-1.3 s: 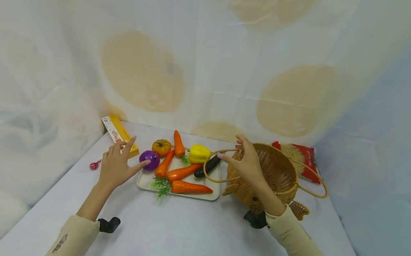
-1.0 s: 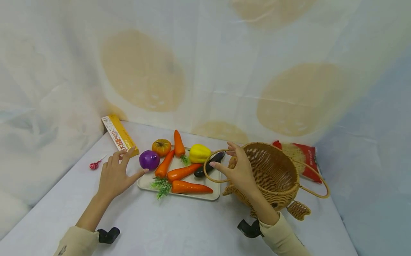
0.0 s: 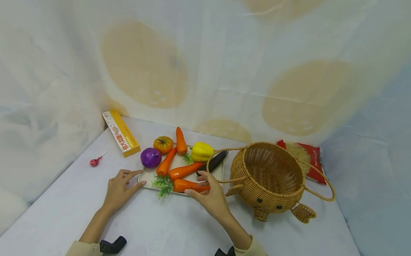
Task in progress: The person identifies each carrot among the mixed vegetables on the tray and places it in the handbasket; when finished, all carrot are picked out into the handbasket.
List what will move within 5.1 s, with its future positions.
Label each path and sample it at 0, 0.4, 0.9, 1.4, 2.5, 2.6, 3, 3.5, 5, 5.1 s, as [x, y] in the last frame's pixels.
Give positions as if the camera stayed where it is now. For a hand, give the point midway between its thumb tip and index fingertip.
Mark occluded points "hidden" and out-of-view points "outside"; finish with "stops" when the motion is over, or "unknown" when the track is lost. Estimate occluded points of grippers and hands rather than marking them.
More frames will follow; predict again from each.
orange carrot with green leaves: [191, 187] [191, 187] [191, 187] [192, 187] [191, 182] [192, 177] [205, 164] [238, 147] [264, 163] [263, 165]
right hand: [192, 180] [183, 185] [180, 185] [181, 185] [189, 178] [192, 177] [208, 170] [243, 152] [267, 165] [266, 166]

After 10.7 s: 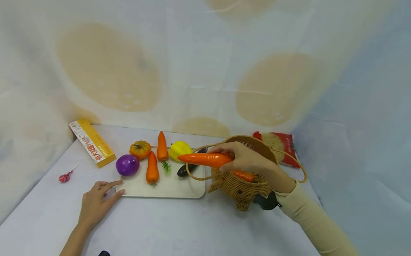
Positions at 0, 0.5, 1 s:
orange carrot with green leaves: [207, 159] [237, 155] [250, 153]
right hand: [215, 162] [246, 156] [256, 154]

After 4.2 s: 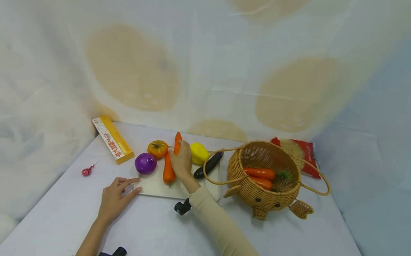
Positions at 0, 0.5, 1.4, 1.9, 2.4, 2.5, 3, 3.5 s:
orange carrot with green leaves: [178, 145] [177, 145] [173, 146] [178, 146] [204, 148] [215, 151] [252, 155] [268, 160]
right hand: [175, 146] [177, 152] [176, 152] [184, 153] [215, 152] [226, 153] [263, 158] [277, 159]

